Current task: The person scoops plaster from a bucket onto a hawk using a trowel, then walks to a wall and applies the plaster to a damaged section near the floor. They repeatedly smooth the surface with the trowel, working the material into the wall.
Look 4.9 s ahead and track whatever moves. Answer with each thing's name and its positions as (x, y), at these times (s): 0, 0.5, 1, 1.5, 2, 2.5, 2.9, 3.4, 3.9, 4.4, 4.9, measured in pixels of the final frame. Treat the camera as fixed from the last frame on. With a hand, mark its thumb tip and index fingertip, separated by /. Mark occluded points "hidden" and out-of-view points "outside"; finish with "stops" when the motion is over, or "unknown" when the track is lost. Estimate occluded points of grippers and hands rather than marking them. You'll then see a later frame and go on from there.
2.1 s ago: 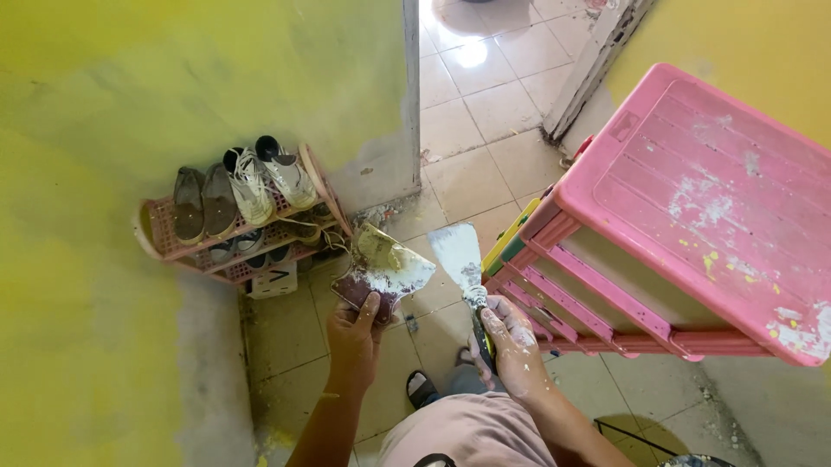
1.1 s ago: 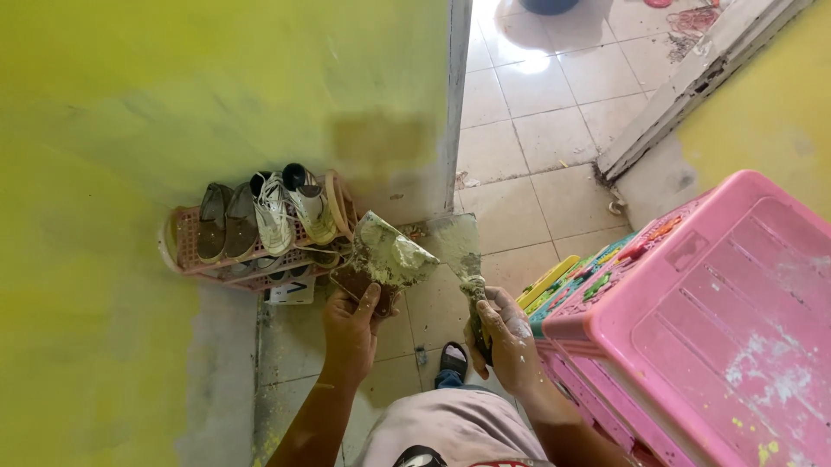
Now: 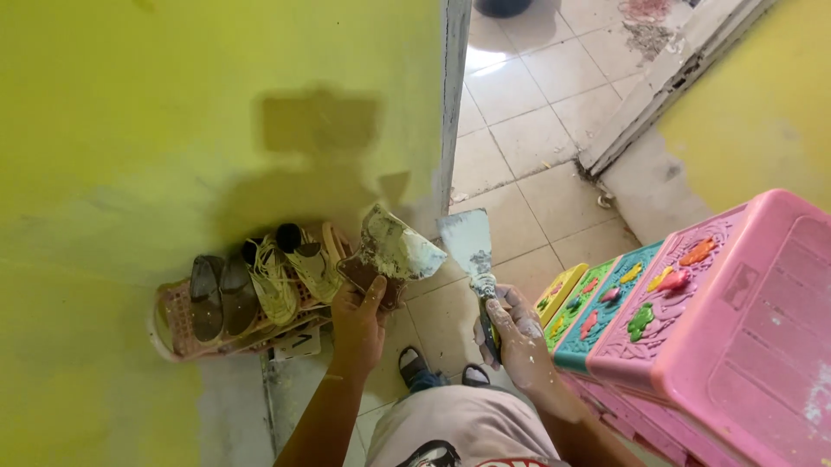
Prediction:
wide brown-handled plaster scraper: (390, 254) (380, 214) (385, 149) (400, 107) (401, 68) (398, 45) (394, 37) (397, 28) (406, 21) (414, 26) (413, 33)
putty knife with black-yellow handle: (480, 275) (459, 248) (467, 147) (485, 108) (492, 88) (485, 74) (477, 63) (502, 38) (502, 58) (494, 56) (498, 64)
left hand: (380, 279)/(382, 272) (369, 236)/(373, 232) (374, 169)/(372, 162) (397, 130)/(393, 126) (393, 93)/(394, 91) (389, 68)/(392, 71) (385, 60)/(388, 63) (389, 54)/(391, 55) (407, 42)/(410, 47) (416, 48)/(417, 50) (417, 52)/(417, 56)
right hand: (492, 301)/(482, 294) (470, 273)/(459, 269) (480, 169)/(469, 167) (501, 124)/(486, 123) (504, 107)/(490, 104) (492, 91)/(484, 90) (483, 81)/(474, 77) (512, 58)/(503, 51) (519, 79)/(514, 63) (510, 74)/(510, 55) (523, 74)/(510, 73)

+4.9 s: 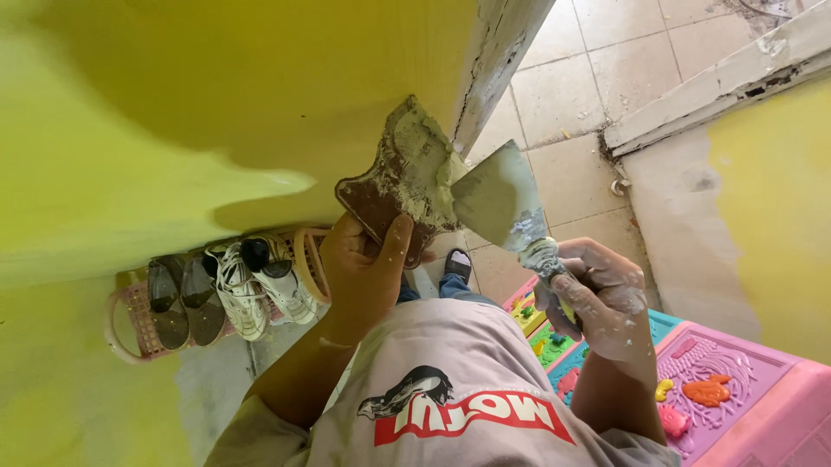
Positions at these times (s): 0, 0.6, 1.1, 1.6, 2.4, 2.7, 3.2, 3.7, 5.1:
wide brown-handled plaster scraper: (403, 179) (419, 189) (413, 190) (389, 176) (389, 175) (378, 197) (372, 212) (372, 231) (382, 230)
putty knife with black-yellow handle: (527, 239) (565, 197) (562, 173) (534, 171) (564, 151) (514, 146) (484, 125) (475, 115) (473, 116)
left hand: (404, 220)/(405, 214) (402, 229)/(404, 224) (392, 224)/(396, 222) (360, 206)/(365, 208) (352, 197)/(362, 203) (336, 218)/(344, 226) (333, 233)/(346, 235) (369, 276)/(349, 258) (340, 252)/(348, 223)
right hand: (560, 276)/(542, 262) (594, 231)/(566, 217) (600, 200)/(558, 191) (556, 211)/(532, 193) (558, 196)/(577, 163) (529, 167)/(542, 153) (507, 139)/(517, 168) (489, 127)/(511, 155) (478, 127)/(500, 153)

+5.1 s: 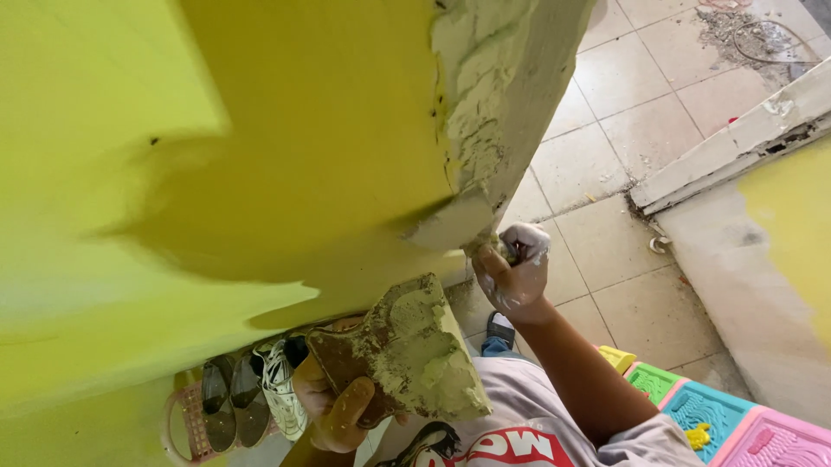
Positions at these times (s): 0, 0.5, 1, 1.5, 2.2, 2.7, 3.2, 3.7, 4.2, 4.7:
wide brown-handled plaster scraper: (400, 355) (400, 358) (402, 358) (406, 360) (409, 371) (409, 369) (408, 369) (408, 368) (410, 370) (404, 366)
putty knife with black-yellow handle: (475, 236) (475, 244) (477, 248) (482, 252) (471, 243) (480, 251) (481, 246) (472, 232) (473, 243) (480, 254)
left hand: (363, 381)/(370, 351) (363, 377)/(374, 348) (366, 376)/(378, 353) (369, 384)/(382, 362) (372, 395)/(383, 378) (379, 397)/(388, 384) (373, 394)/(383, 386) (376, 391)/(383, 386) (378, 394)/(384, 380) (378, 398)/(386, 381)
right hand: (481, 245)/(505, 266) (482, 255)/(494, 270) (484, 258)/(506, 277) (494, 260)/(513, 275) (485, 253)/(496, 268) (485, 258)/(488, 276) (497, 253)/(515, 267) (481, 243)/(513, 260) (475, 251)/(478, 268) (488, 259)/(513, 277)

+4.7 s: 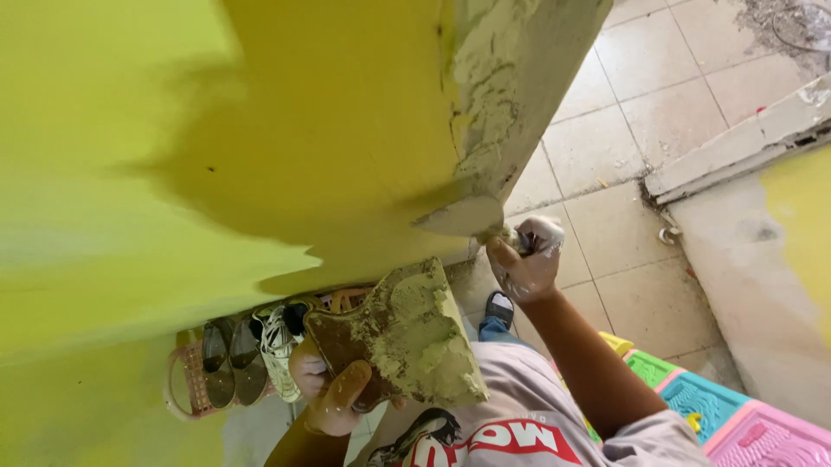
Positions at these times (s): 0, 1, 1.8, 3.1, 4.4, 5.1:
putty knife with black-yellow handle: (483, 228) (482, 210) (512, 233) (468, 209) (474, 225) (476, 200)
left hand: (368, 369)/(378, 352) (370, 375)/(381, 357) (369, 363)/(375, 360) (359, 368)/(354, 359) (365, 374)/(371, 355) (366, 367)/(380, 350)
right hand: (491, 235)/(516, 255) (489, 216)/(518, 239) (508, 236)/(528, 230) (473, 215)/(466, 217) (477, 230)/(472, 233) (485, 213)/(480, 210)

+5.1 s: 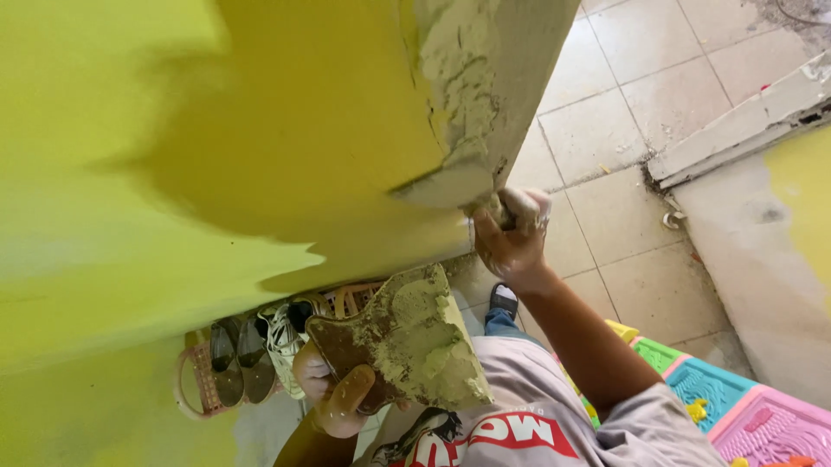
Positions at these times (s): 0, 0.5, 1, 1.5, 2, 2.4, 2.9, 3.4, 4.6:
putty knife with black-yellow handle: (470, 197) (472, 218) (474, 209) (473, 187) (472, 178) (471, 178) (473, 206) (469, 215) (476, 221)
right hand: (480, 210)/(475, 206) (474, 223)/(469, 226) (483, 216)/(483, 216) (483, 210)/(481, 207) (484, 201)/(481, 201) (486, 203)/(484, 202) (477, 215)/(471, 209) (474, 227)/(456, 221) (478, 227)/(472, 223)

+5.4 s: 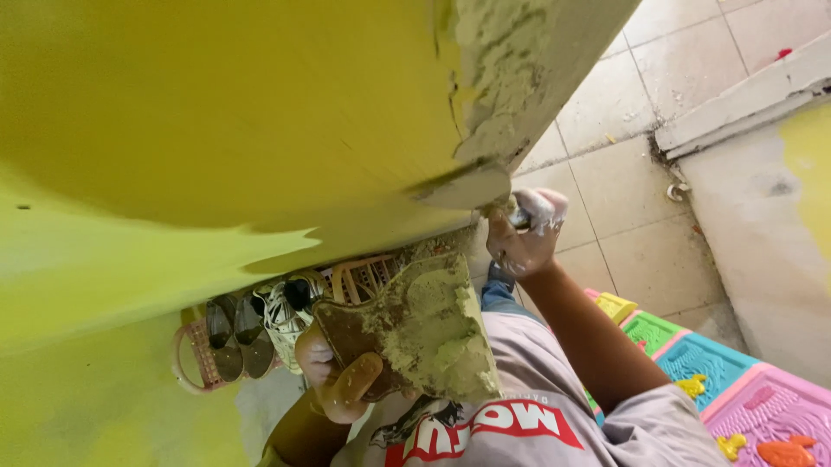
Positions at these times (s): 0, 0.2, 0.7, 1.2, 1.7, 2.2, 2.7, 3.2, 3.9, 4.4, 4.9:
wide brown-handled plaster scraper: hidden hidden hidden hidden hidden hidden hidden (372, 309) (372, 295) (341, 290) (356, 287)
putty knife with black-yellow handle: (486, 200) (485, 186) (480, 198) (488, 201) (481, 182) (481, 191) (484, 195) (531, 220) (477, 326) (517, 317) (568, 285)
right hand: (491, 207)/(475, 206) (499, 192)/(488, 193) (494, 205)/(485, 218) (501, 199)/(478, 210) (491, 189)/(482, 184) (482, 193)/(469, 192) (495, 198)/(484, 200) (508, 234)/(517, 223) (459, 324)/(484, 304) (525, 356)/(495, 331) (591, 336)/(560, 302)

